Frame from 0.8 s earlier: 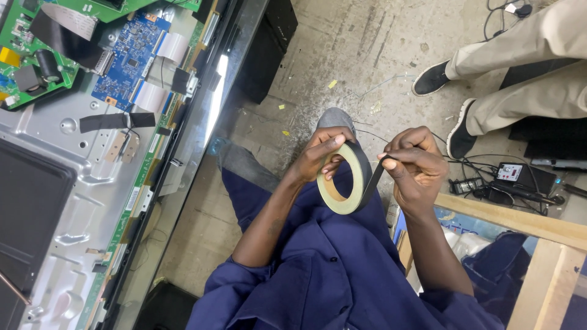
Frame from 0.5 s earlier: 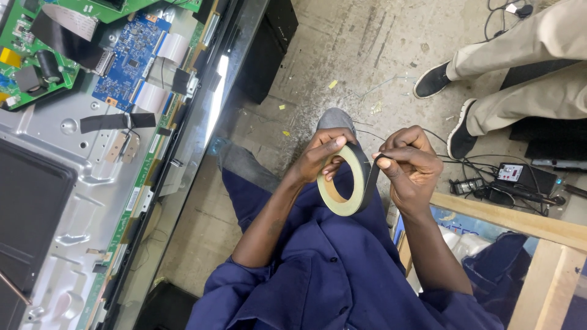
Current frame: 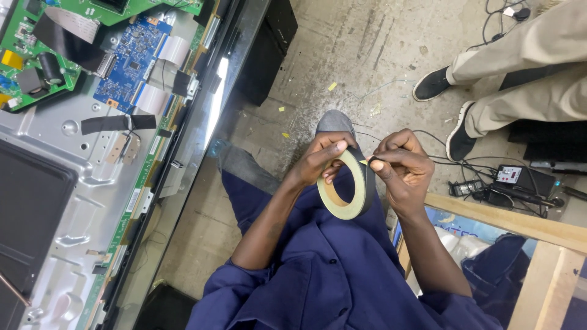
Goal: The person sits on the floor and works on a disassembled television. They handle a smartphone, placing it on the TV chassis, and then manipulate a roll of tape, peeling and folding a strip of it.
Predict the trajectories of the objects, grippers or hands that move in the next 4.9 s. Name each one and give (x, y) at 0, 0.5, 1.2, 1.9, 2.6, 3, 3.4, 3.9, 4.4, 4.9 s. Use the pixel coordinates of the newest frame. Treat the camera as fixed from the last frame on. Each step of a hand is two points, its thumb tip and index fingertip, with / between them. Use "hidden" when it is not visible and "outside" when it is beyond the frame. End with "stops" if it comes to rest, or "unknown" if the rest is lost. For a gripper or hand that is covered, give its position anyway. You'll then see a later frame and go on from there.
roll of black tape with yellow backing: (345, 182) (345, 186) (347, 189) (344, 195) (354, 176) (352, 173) (350, 173) (353, 176) (349, 180) (346, 178)
left hand: (345, 143)/(359, 152) (346, 149)/(360, 154) (349, 155)/(360, 165) (358, 166)/(363, 171) (351, 160)/(359, 157) (352, 165)/(355, 150) (344, 161)/(348, 146) (362, 175)/(361, 158) (357, 178)/(360, 159) (363, 181)/(363, 162)
right hand: (372, 159)/(370, 156) (380, 175)/(374, 173) (369, 176)/(369, 173) (363, 197)/(363, 164) (384, 170)/(358, 161) (365, 174)/(362, 158) (377, 177)/(368, 158) (379, 179)/(366, 165) (380, 189)/(373, 170) (363, 179)/(367, 181)

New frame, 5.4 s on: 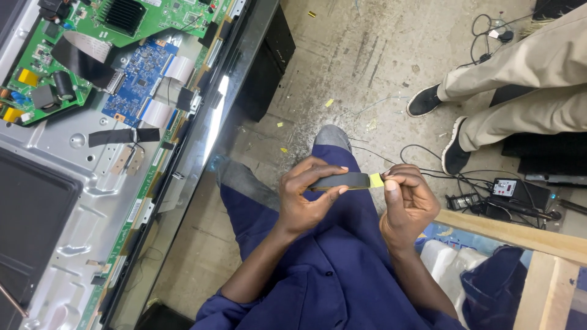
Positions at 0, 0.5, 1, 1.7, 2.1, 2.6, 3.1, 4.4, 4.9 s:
roll of black tape with yellow backing: (338, 182) (335, 186) (334, 186) (342, 185) (350, 177) (365, 174) (359, 175) (411, 216) outside
left hand: (350, 183)/(349, 167) (354, 185)/(354, 170) (354, 185)/(353, 170) (343, 188)/(347, 173) (346, 177)/(344, 183) (332, 171)/(342, 160) (335, 179)/(338, 164) (354, 227)/(361, 179) (375, 213)/(386, 205)
right hand: (387, 178)/(385, 180) (363, 183)/(366, 183) (358, 184)/(361, 182) (372, 185)/(357, 182) (362, 196)/(358, 185) (336, 210)/(351, 196) (397, 179)/(373, 174) (444, 238)/(424, 227) outside

